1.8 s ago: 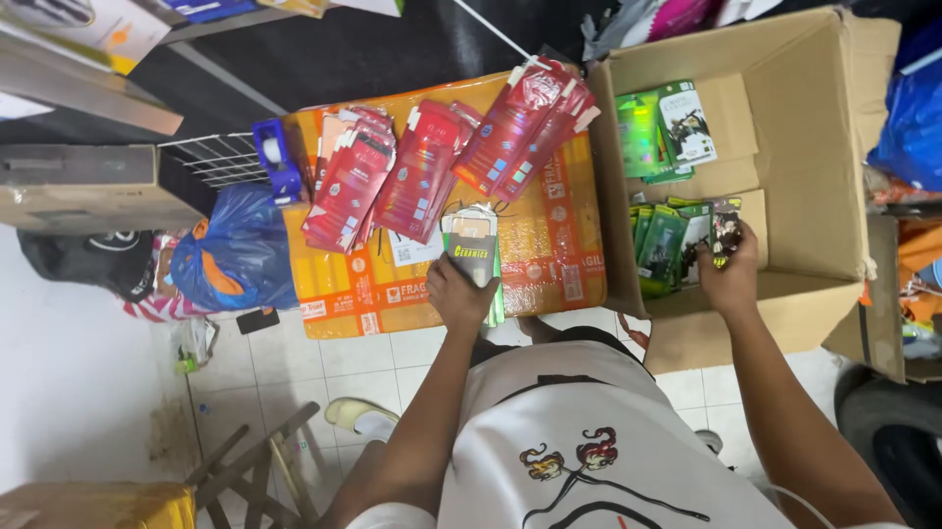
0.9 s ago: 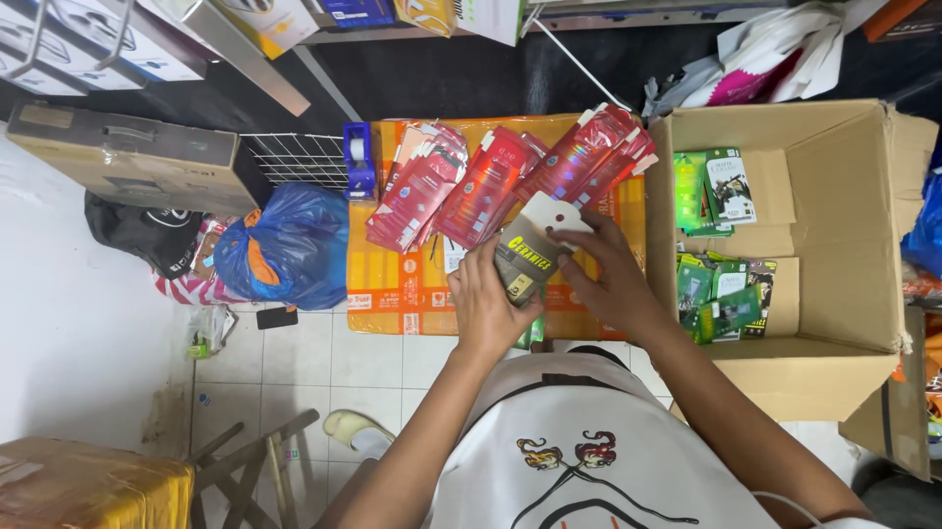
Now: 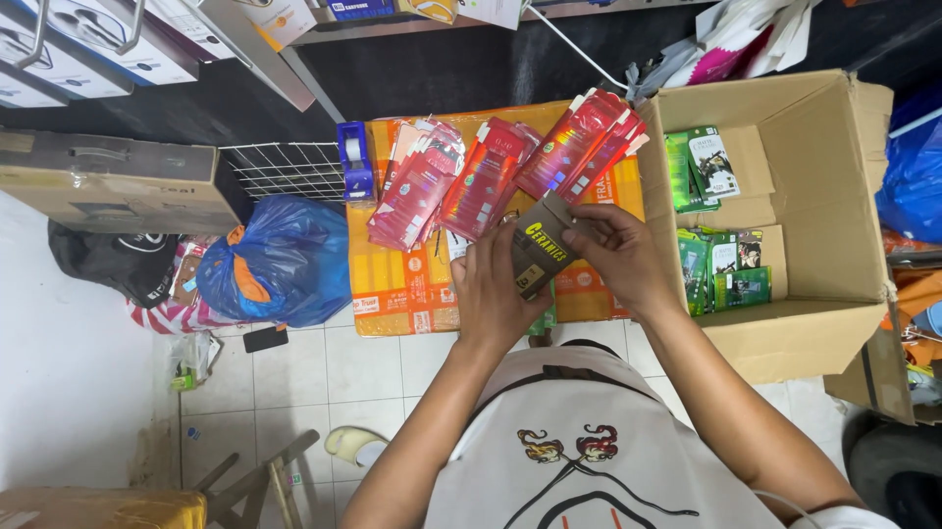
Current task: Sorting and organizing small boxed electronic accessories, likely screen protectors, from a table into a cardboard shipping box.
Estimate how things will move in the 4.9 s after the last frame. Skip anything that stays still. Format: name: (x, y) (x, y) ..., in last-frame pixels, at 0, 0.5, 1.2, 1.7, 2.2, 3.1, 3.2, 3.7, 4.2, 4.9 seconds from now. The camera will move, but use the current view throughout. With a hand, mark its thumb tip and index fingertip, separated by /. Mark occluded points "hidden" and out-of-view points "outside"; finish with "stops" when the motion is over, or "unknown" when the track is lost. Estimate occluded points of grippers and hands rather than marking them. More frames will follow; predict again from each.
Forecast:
gray Ceramics screen protector pack: (542, 245) (553, 257) (707, 240) (741, 255) stops
green screen protector pack: hidden hidden (541, 259) (552, 260) (586, 261) (530, 251) (530, 251) (516, 245) (494, 249) (491, 248)
left hand: (543, 292)/(511, 221) (539, 299)/(529, 226) (532, 268)/(518, 263) (569, 293)/(519, 264) (593, 309)/(548, 259) (530, 295)/(495, 228) (527, 292)/(493, 229) (510, 296)/(469, 230) (496, 299)/(448, 230) (500, 297)/(444, 231)
right hand: (571, 238)/(571, 213) (578, 252)/(564, 228) (731, 241)/(752, 225) (760, 274)/(795, 258) (623, 264)/(616, 232) (572, 240)/(565, 229) (559, 248)/(558, 224) (562, 223)/(560, 208) (520, 242)/(522, 228) (520, 230)/(521, 220)

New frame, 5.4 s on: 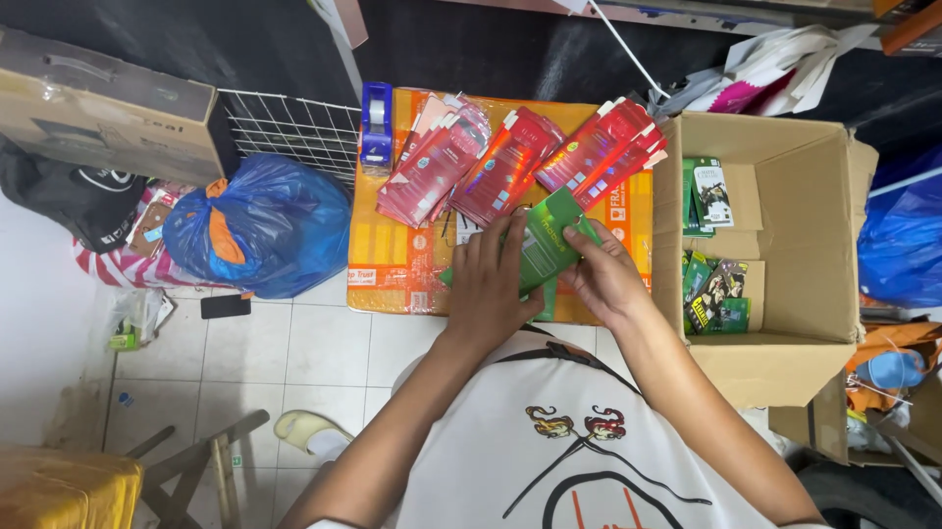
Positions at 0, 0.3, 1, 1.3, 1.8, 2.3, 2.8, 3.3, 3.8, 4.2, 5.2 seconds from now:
green screen protector pack: (548, 242) (561, 250) (732, 280) (713, 281) (713, 281) (713, 281) (713, 281) (713, 281) (713, 281) hidden hidden
green and white screen protector pack: hidden hidden (559, 263) (554, 260) (588, 267) (584, 257) (591, 252) (594, 247) (604, 252) (762, 270) (724, 285)
green holographic screen protector pack: hidden hidden hidden hidden (542, 226) (542, 226) (542, 226) (542, 226) (542, 226) (559, 253) (551, 255)
left hand: (536, 290)/(517, 212) (561, 296)/(537, 216) (568, 273)/(543, 249) (582, 294)/(534, 245) (599, 302)/(577, 240) (582, 304)/(574, 224) (583, 298)/(579, 218) (573, 293)/(581, 212) (594, 268)/(594, 251) (584, 268)/(552, 235) (560, 289)/(539, 231)
right hand: (574, 231)/(564, 218) (595, 234)/(590, 218) (752, 285)/(795, 274) (755, 308)/(798, 307) (683, 259)/(681, 235) (627, 252)/(628, 235) (633, 248)/(638, 229) (630, 247)/(641, 211) (613, 266)/(635, 235) (774, 275)/(805, 267) (686, 253)/(712, 230)

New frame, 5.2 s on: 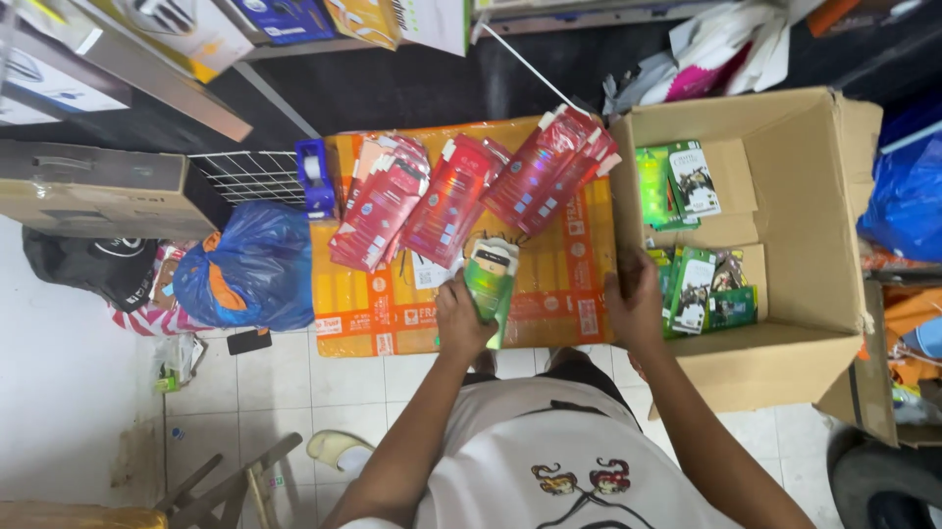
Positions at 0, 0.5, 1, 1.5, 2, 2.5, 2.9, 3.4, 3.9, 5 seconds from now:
green holographic screen protector pack: (490, 282) (468, 284) (455, 267) (453, 271) (458, 277) (456, 282) (457, 287) (470, 289) (581, 280) (736, 280)
green holographic screen protector pack: hidden hidden hidden hidden hidden hidden hidden hidden (480, 280) (505, 286)
left hand: (492, 321)/(459, 267) (471, 331)/(426, 256) (460, 322)/(409, 238) (463, 318)/(412, 234) (466, 326)/(422, 240) (466, 326)/(422, 245) (467, 331)/(424, 250) (476, 331)/(466, 260) (484, 288)/(482, 275) (514, 328)/(471, 275)
right hand: (610, 275)/(636, 248) (493, 275)/(490, 244) (487, 256)/(486, 240) (485, 264)/(480, 243) (480, 284)/(476, 266) (500, 270)/(502, 250) (497, 276)/(502, 250) (499, 287)/(495, 259) (601, 283)/(626, 263) (542, 299)/(537, 261)

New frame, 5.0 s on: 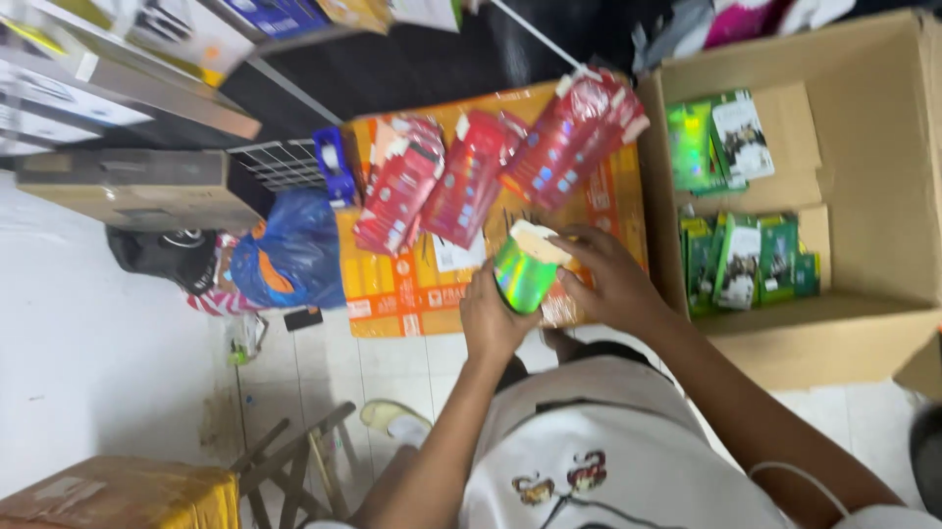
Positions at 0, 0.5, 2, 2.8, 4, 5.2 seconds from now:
green holographic screen protector pack: (525, 267) (517, 245) (556, 235) (743, 257) (772, 265) (772, 265)
stack of red screen protector packs: (574, 138) (574, 138) (574, 138) (574, 138) (590, 134) (536, 257)
left hand: (538, 309)/(492, 257) (519, 297)/(466, 235) (565, 274)/(528, 206) (514, 306)/(508, 305) (443, 322)/(443, 321) (518, 237)/(519, 224)
right hand: (563, 279)/(555, 241) (559, 241)/(554, 197) (570, 241)/(563, 200) (773, 254)/(822, 242) (583, 147)/(597, 138) (548, 283)/(553, 233)

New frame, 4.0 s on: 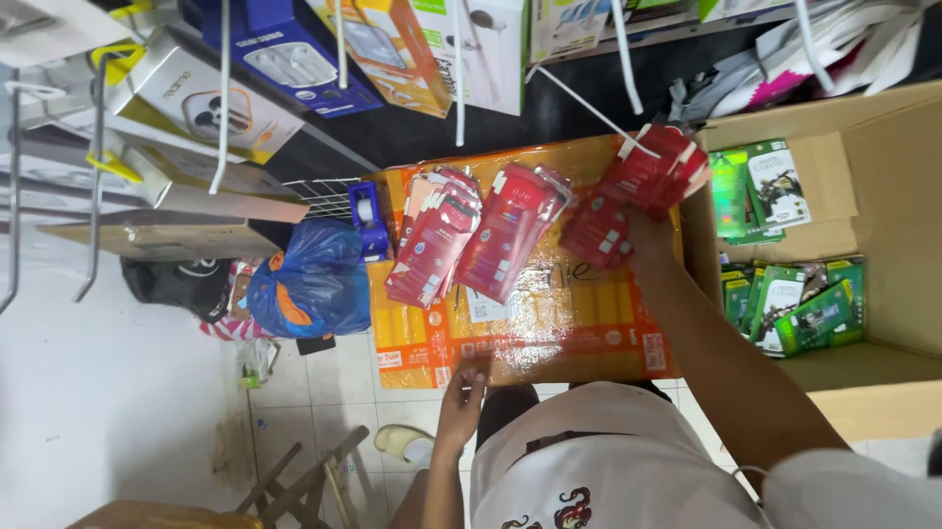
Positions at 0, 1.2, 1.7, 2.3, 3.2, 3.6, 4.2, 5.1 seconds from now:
stack of red screen protector packs: (633, 195) (590, 344) (588, 338) (587, 329) (595, 326) (601, 327) (607, 302) (567, 323)
left hand: (480, 378)/(479, 373) (569, 318)/(568, 301) (563, 314)/(561, 298) (564, 314)/(557, 292) (576, 307)/(567, 283) (567, 309)/(568, 282) (590, 295)/(562, 276) (599, 344)/(543, 293)
right hand: (624, 205)/(638, 194) (592, 355)/(600, 307) (591, 349)/(598, 304) (590, 339)/(593, 305) (592, 333)/(598, 291) (596, 338)/(597, 289) (619, 318)/(633, 294) (625, 355)/(643, 317)

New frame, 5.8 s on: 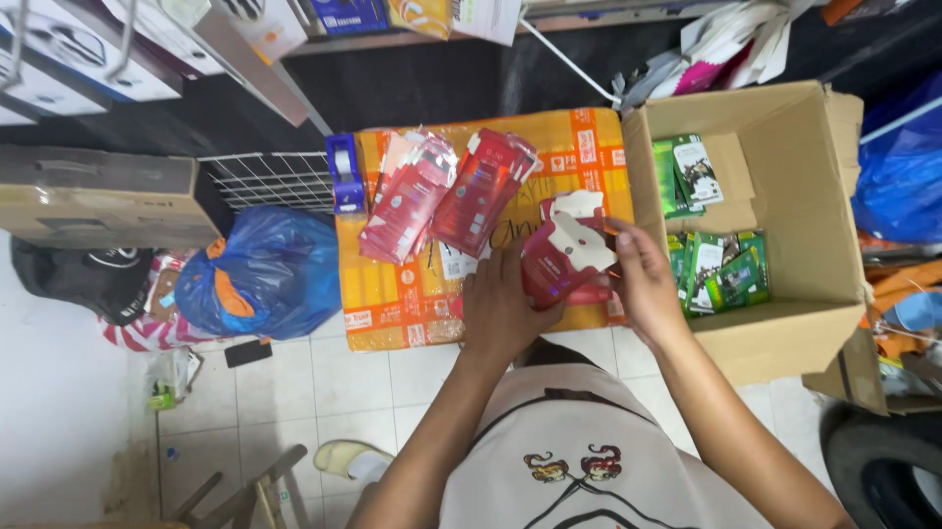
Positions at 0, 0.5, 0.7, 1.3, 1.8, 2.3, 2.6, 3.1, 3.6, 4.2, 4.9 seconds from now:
single red screen protector pack: (564, 260) (534, 275) (539, 270) (541, 274) (543, 273) (549, 273) (547, 276) (547, 273) (551, 277) (539, 274) (691, 296)
left hand: (563, 306)/(517, 241) (552, 311)/(510, 242) (549, 311)/(505, 241) (559, 312)/(515, 243) (564, 308)/(521, 245) (562, 306)/(527, 244) (560, 312)/(526, 245) (567, 302)/(526, 241) (573, 317)/(562, 257) (571, 302)/(547, 246) (563, 290)/(572, 290)
right hand: (621, 238)/(604, 224) (562, 278)/(571, 250) (578, 258)/(578, 240) (570, 272)/(574, 250) (579, 264)/(580, 242) (574, 267)/(582, 240) (575, 267)/(582, 247) (580, 266)/(587, 243) (584, 270)/(578, 249) (586, 291)/(581, 260) (700, 319)/(717, 297)

